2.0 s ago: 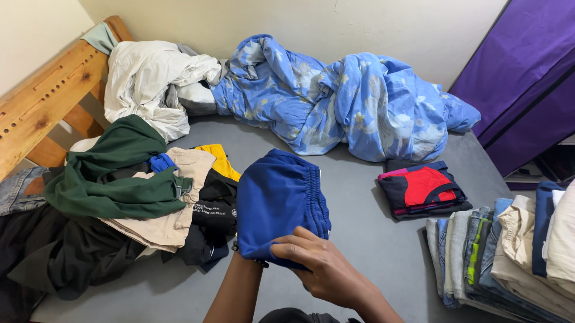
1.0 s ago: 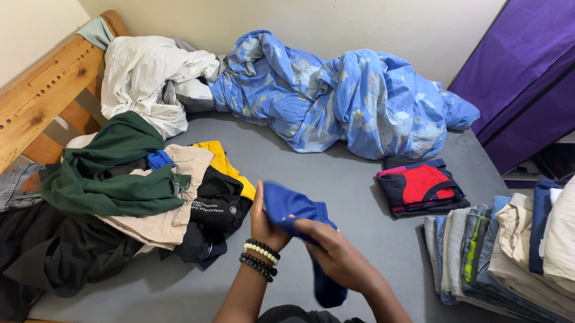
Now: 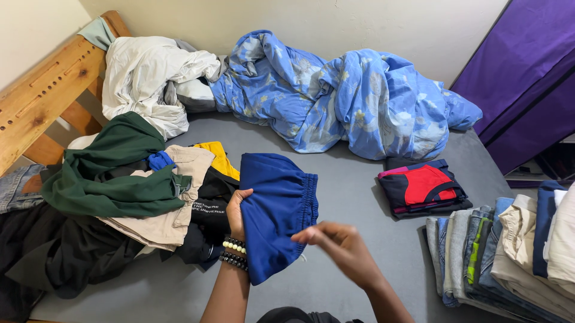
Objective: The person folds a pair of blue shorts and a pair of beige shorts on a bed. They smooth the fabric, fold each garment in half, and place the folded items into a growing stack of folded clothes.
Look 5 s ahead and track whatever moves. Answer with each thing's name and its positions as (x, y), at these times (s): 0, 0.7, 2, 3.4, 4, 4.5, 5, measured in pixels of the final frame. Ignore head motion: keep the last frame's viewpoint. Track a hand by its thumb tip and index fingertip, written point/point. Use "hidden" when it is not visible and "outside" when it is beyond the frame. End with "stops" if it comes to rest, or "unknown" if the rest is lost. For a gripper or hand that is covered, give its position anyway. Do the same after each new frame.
blue shorts: (276, 211) (280, 208) (275, 211) (309, 225) (338, 233) (334, 245) (345, 237)
left hand: (252, 190)/(256, 187) (265, 187)/(266, 190) (246, 186)/(257, 177) (289, 195)/(299, 200) (313, 203)/(315, 210) (312, 217)/(321, 216) (316, 216)/(306, 222)
right hand: (307, 232)/(295, 240) (333, 212)/(318, 206) (277, 270)/(281, 213) (327, 222)/(315, 224) (366, 202)/(357, 207) (350, 208)/(339, 204) (361, 203)/(354, 196)

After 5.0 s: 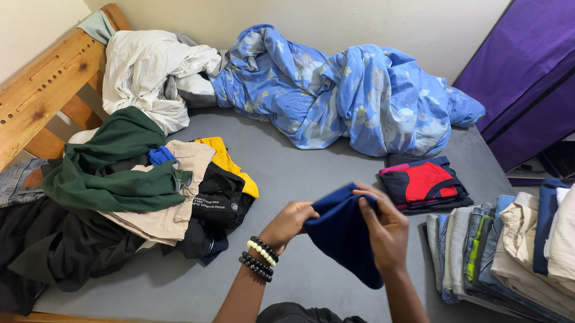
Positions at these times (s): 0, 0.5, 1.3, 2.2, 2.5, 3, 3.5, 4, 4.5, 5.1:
blue shorts: (346, 233) (310, 229) (353, 264) (366, 259) (379, 277) (434, 179) (416, 187) stops
left hand: (317, 212)/(308, 219) (281, 202)/(303, 205) (320, 237)/(331, 214) (355, 226)/(354, 225) (363, 250)/(361, 252) (411, 149)/(389, 148) (299, 252)/(302, 255) (244, 282)/(247, 281) (179, 250)/(192, 252) (154, 248)/(169, 251)
right hand: (363, 200)/(356, 193) (305, 261)/(294, 254) (369, 262)/(348, 252) (405, 257)/(398, 252) (411, 262)/(409, 259) (462, 178)/(460, 185) (376, 258)/(369, 259) (296, 248)/(291, 245) (234, 266)/(230, 263) (225, 205)/(228, 201)

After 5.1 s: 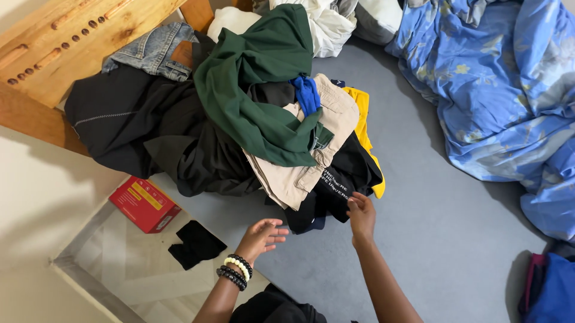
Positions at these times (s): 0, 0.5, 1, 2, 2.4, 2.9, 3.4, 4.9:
beige cargo shorts: (310, 157) (311, 158) (363, 94) (353, 69) (421, 123) (397, 101) outside outside
left hand: (275, 220)/(282, 224) (271, 208)/(282, 212) (266, 156)/(269, 143) (357, 96)/(332, 68) (387, 127)/(395, 144) outside outside outside
right hand: (351, 199)/(353, 193) (331, 144)/(332, 146) (342, 130)/(343, 131) (328, 165)/(327, 138) (400, 148)/(399, 123) outside outside outside

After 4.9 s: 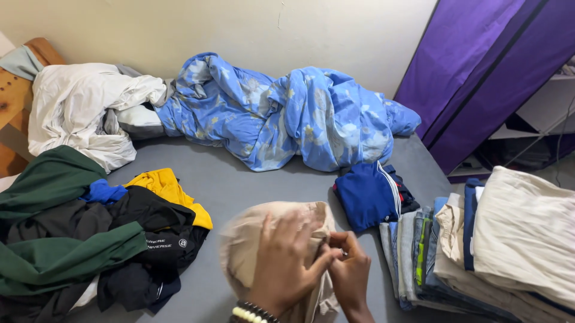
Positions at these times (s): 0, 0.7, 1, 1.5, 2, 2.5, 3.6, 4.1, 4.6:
beige cargo shorts: (279, 251) (302, 278) (300, 287) (285, 285) (239, 289) (235, 292) (250, 300) (216, 270) (245, 305)
left hand: (327, 246)/(318, 218) (298, 265)/(300, 266) (286, 291)/(293, 291) (286, 266)/(286, 262) (255, 264)/(252, 262) (259, 268)/(259, 274) (251, 257)/(263, 242) (226, 248)/(245, 258) (207, 278)/(220, 285)
right hand: (322, 247)/(325, 238) (318, 283)/(318, 286) (295, 301)/(298, 302) (292, 272)/(291, 274) (269, 259)/(270, 257) (276, 273)/(276, 272) (282, 274)/(292, 252) (281, 259)/(290, 220) (314, 289)/(334, 316)

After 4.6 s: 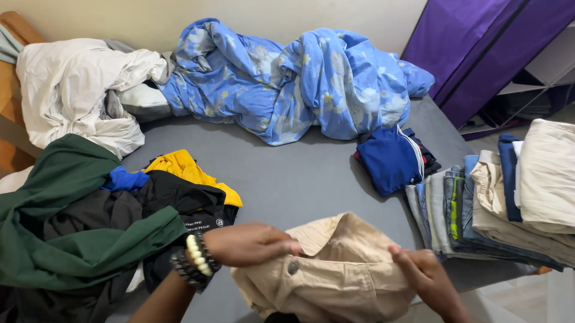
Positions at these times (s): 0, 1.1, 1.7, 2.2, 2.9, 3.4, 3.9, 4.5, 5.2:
beige cargo shorts: (328, 274) (353, 189) (354, 221) (364, 191) (349, 188) (359, 226) (337, 180) (308, 230) (312, 221)
left hand: (296, 252)/(299, 257) (250, 167)/(226, 165) (244, 170)/(223, 152) (248, 163)/(223, 150) (219, 150)/(204, 145) (265, 151)/(255, 146) (203, 126)/(196, 124) (299, 249)/(297, 248) (305, 232)/(317, 222)
right hand: (387, 252)/(413, 275) (484, 216)/(497, 207) (524, 185)/(551, 183) (538, 190)/(558, 177) (519, 190)/(543, 175) (501, 176)/(507, 171) (399, 263)/(401, 249) (308, 278)/(316, 272) (348, 236)/(352, 221)

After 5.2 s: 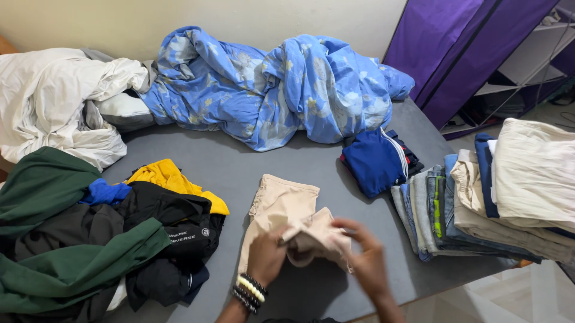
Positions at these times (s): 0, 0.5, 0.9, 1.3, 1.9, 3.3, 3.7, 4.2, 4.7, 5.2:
beige cargo shorts: (295, 229) (299, 215) (289, 184) (316, 166) (315, 193) (343, 147) (304, 233) (301, 243) stops
left hand: (288, 240)/(300, 230) (255, 157)/(270, 138) (239, 89)/(248, 75) (201, 88)/(214, 73) (198, 116)/(206, 118) (218, 136)/(220, 132) (267, 272)/(262, 276) (263, 291)/(259, 298) (266, 305)/(262, 304) (240, 313)/(238, 320)
right hand: (329, 242)/(332, 227) (371, 247)/(373, 233) (393, 256)/(364, 239) (435, 233)/(465, 179) (467, 172)/(481, 173) (522, 204)/(525, 192) (378, 293)/(377, 283) (380, 317)/(373, 303) (382, 292)/(383, 289) (374, 297)/(385, 278)

